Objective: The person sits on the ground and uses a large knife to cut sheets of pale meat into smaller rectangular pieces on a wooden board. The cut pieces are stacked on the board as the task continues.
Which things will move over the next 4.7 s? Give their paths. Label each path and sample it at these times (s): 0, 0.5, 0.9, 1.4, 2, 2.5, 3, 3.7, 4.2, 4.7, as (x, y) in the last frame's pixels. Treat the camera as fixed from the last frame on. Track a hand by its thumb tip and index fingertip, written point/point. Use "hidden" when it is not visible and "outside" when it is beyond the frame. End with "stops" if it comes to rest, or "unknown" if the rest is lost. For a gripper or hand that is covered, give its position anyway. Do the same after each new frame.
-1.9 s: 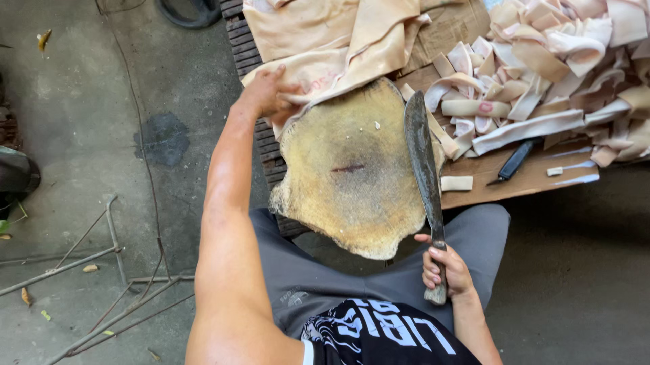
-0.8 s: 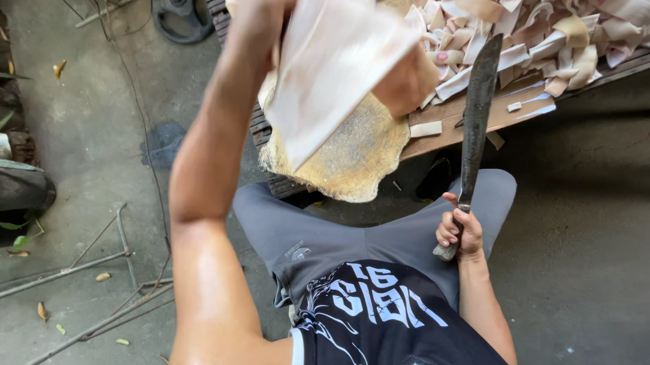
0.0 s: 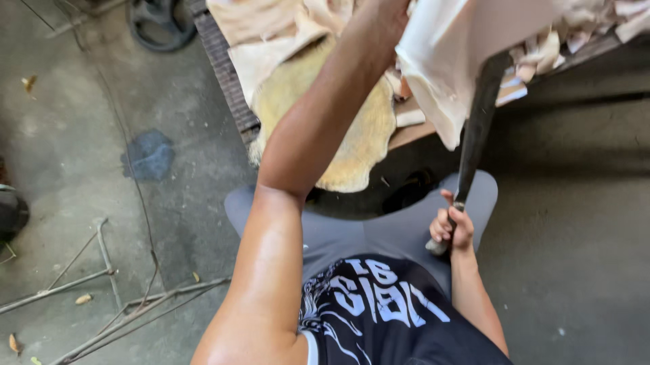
large machete knife: (477, 132) (441, 119) (344, 104) (449, 73) (351, 113) (356, 100) (364, 102) (374, 99) (335, 110) (322, 120)
sheet of pale pork skin: (462, 51) (348, 112) (351, 105) (344, 115) (342, 119) (311, 149) (312, 145) (313, 150) stops
left hand: (442, 1)/(446, 4) (264, 139)/(276, 137) (306, 156)/(287, 131) (274, 156)/(277, 144) (273, 156)/(280, 143) (269, 161)/(278, 147) (272, 162)/(281, 152) (280, 161)/(287, 150) (282, 157)/(287, 146) (285, 155)/(290, 145)
right hand: (455, 210)/(443, 192) (431, 196)/(425, 179) (372, 165)/(372, 141) (427, 188)/(445, 165) (387, 176)/(384, 151) (384, 177)/(384, 157) (390, 193)/(396, 166) (391, 181)/(398, 150) (379, 175)/(373, 153) (360, 187)/(355, 164)

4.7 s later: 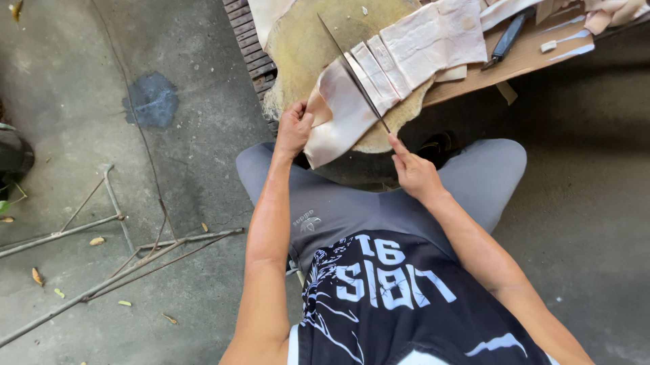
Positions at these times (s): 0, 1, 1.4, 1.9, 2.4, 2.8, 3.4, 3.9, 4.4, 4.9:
large machete knife: (359, 81) (373, 64) (370, 65) (369, 67) (342, 81) (437, 73) (392, 62) (360, 70) (411, 80) (369, 61)
sheet of pale pork skin: (338, 114) (330, 105) (321, 96) (328, 102) (317, 99) (332, 96) (343, 101) (341, 99) (335, 96) (336, 105)
bunch of pork skin strips: hidden (380, 64) (385, 63) (357, 65) (357, 65) (357, 65) (408, 54) (404, 47) stops
left hand: (311, 117)/(317, 106) (301, 97)/(306, 96) (314, 115)/(303, 108) (303, 115)/(298, 102) (310, 123)/(299, 106) (311, 116)/(308, 110) (327, 101)/(323, 94) (317, 91)/(316, 91) (309, 99)/(308, 101) (313, 99)/(313, 99)
right hand: (394, 159)/(392, 134) (402, 143)/(401, 119) (401, 160)/(405, 132) (410, 183)/(415, 151) (385, 153)/(381, 129) (420, 198)/(442, 187) (416, 145)/(421, 119) (394, 164)/(398, 135) (414, 189)/(428, 168) (403, 162)/(405, 129)

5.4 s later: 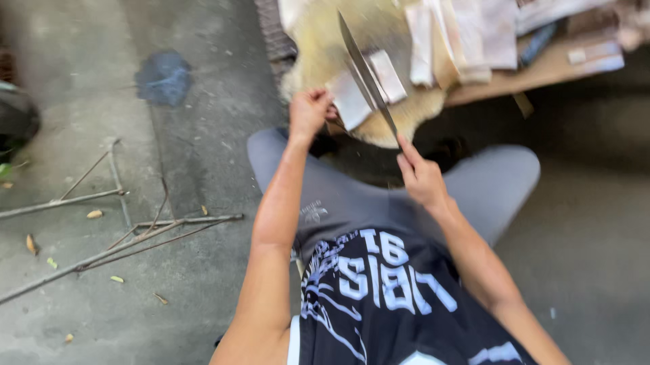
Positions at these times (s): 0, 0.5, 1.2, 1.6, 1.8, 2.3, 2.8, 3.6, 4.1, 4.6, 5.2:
large machete knife: (369, 81) (351, 90) (368, 106) (381, 88) (461, 74) (499, 83) (480, 82) (546, 84) (546, 87) (470, 72) (532, 80)
sheet of pale pork skin: (348, 101) (348, 100) (366, 123) (379, 126) (399, 99) hidden hidden hidden hidden hidden hidden
bunch of pork skin strips: (434, 46) (434, 46) (434, 46) (434, 46) (434, 46) (392, 65) (366, 91) outside hidden hidden hidden
single pork skin strip: hidden hidden hidden hidden hidden hidden (373, 131) (379, 127) (379, 127) (389, 121) (427, 68)
left hand: (326, 94)/(327, 92) (296, 100)/(297, 105) (352, 107)/(344, 99) (371, 111)/(373, 109) (393, 91)/(399, 78) (368, 116)/(411, 66) (352, 115)/(387, 96) outside (482, 14)/outside (381, 131)/(379, 113) (414, 81)/(420, 61)
right hand: (399, 159)/(398, 134) (385, 169)/(385, 145) (405, 187)/(405, 158) (402, 156)/(404, 130) (460, 165)/(473, 137) (482, 158)/(500, 134) (470, 158)/(486, 134) (513, 161)/(525, 142) (511, 155)/(530, 136) (447, 160)/(479, 125) (481, 154)/(521, 129)

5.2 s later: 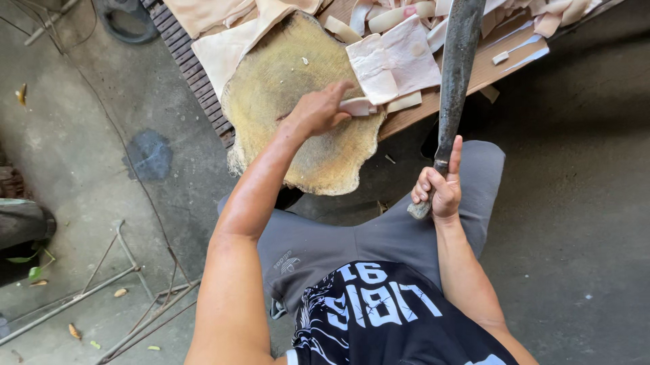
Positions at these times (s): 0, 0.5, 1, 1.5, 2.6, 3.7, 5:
large machete knife: (454, 91) (476, 77) (455, 83) (317, 104) (341, 82) (305, 114) (323, 113)
rectangular piece of pork skin: (393, 61) (393, 61) (367, 91) (305, 145) (305, 136) (295, 139) (303, 141)
right hand: (430, 171)/(461, 138) (440, 166)/(473, 136) (438, 167)/(463, 135) (376, 186)/(369, 162) (387, 172)/(383, 139) (361, 186)/(351, 164) (369, 188)/(365, 159)

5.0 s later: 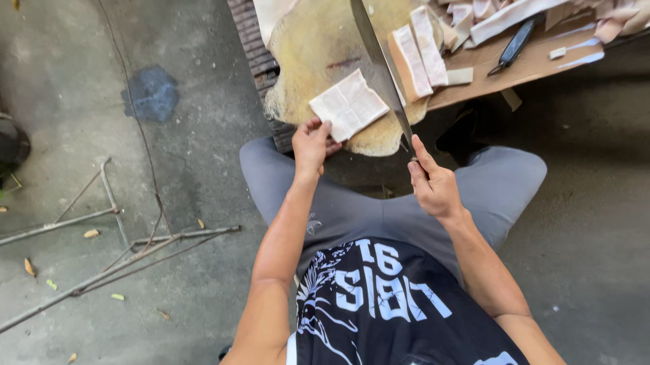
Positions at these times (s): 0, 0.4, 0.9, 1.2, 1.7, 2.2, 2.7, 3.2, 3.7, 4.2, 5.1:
large machete knife: (384, 76) (369, 90) (409, 93) (360, 100) (360, 87) (458, 97) (513, 120) (432, 122) (410, 59) (426, 105) (425, 124)
long sheet of pale pork skin: (272, 12) (272, 12) (272, 12) (272, 12) (272, 12) (272, 12) (272, 12) (272, 12) (272, 12) outside outside
bunch of pork skin strips: (418, 56) (418, 56) (418, 56) (418, 56) (418, 56) (418, 56) (467, 43) (490, 22) hidden hidden hidden
left hand: (329, 124)/(323, 120) (327, 123)/(325, 121) (329, 126)/(329, 125) (330, 125)/(329, 125) (319, 124)/(322, 125) (347, 113)/(384, 92) (392, 84)/(431, 65) (376, 107)/(376, 85) unknown
right hand: (411, 165)/(416, 134) (402, 179)/(402, 155) (421, 200)/(436, 183) (391, 179)/(390, 153) (403, 185)/(409, 166) (452, 178)/(469, 149) (485, 202)/(503, 179) (438, 190)/(442, 164) (427, 172)/(415, 159) stops

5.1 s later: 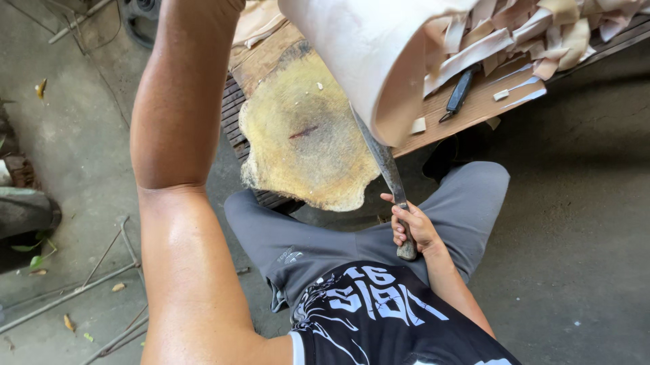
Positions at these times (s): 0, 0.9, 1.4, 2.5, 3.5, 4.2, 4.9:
large machete knife: (386, 167) (410, 177) (484, 170) (449, 156) (363, 113) (365, 136) (347, 122)
long sheet of pale pork skin: (376, 51) (384, 68) (400, 56) (339, 119) (324, 126) (323, 124) (320, 128)
left hand: (304, 44)/(289, 21) (366, 91)/(350, 74) (431, 97)/(411, 106) (283, 156)/(286, 143) (335, 102)/(332, 101) (333, 95)/(327, 98) (325, 95)/(324, 93)
right hand: (395, 209)/(384, 197) (429, 244)/(418, 237) (462, 251)/(454, 238) (445, 238)/(438, 219) (378, 172)/(385, 148) (389, 191)/(390, 167) (365, 158)/(364, 137)

